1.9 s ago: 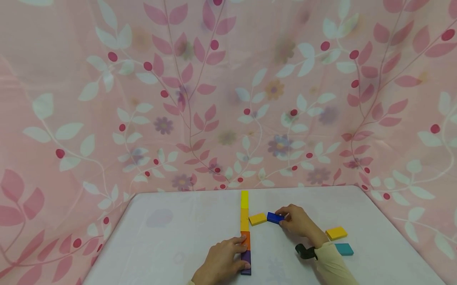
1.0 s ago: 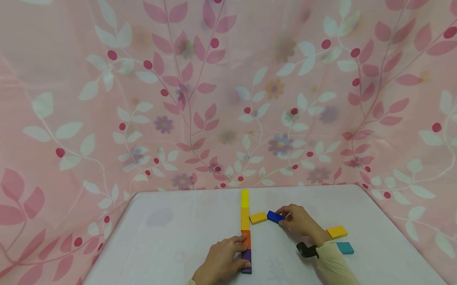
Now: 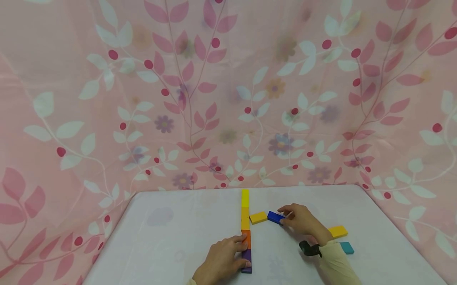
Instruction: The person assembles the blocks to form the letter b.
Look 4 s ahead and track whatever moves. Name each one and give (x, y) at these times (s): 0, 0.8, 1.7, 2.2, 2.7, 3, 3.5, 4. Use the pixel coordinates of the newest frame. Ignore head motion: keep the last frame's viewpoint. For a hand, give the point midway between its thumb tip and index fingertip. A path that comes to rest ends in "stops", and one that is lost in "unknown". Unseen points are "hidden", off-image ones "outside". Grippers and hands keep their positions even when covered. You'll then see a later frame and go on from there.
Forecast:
pink block: hidden (318, 237) (305, 238) (300, 237) (289, 234) stops
right hand: (279, 219) (317, 234) (306, 244) (296, 240) (288, 239) stops

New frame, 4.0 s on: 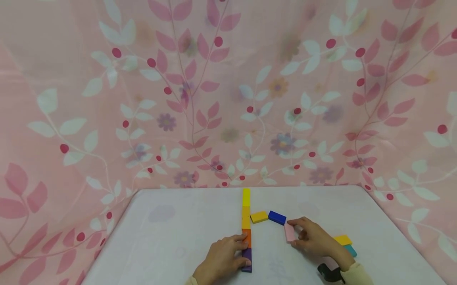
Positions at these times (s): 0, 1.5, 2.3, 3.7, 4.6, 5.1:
yellow block: (343, 241) (326, 247) (316, 245) (275, 258) (262, 258) (263, 258)
right hand: (289, 236) (327, 249) (318, 248) (276, 257) (263, 257) (263, 257)

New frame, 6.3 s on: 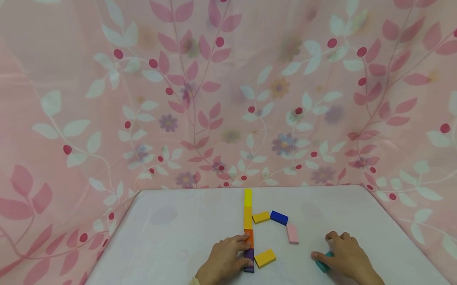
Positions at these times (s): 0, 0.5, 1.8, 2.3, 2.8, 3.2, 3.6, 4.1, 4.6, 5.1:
teal block: (325, 262) (326, 261) (291, 251) (283, 250) stops
right hand: (320, 250) (323, 266) (291, 257) (282, 257) (279, 254) (276, 251) (265, 259) stops

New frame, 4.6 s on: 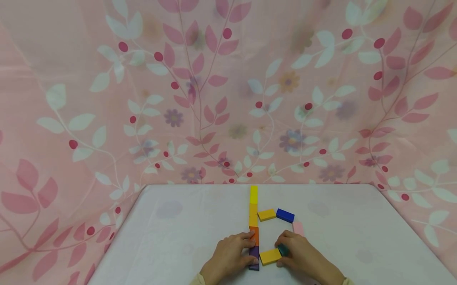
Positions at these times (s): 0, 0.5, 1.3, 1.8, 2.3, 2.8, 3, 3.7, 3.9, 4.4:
right hand: (274, 259) (274, 259) (296, 231) (296, 231) (292, 230) (290, 240) (290, 240) (290, 238) (296, 230) (332, 213)

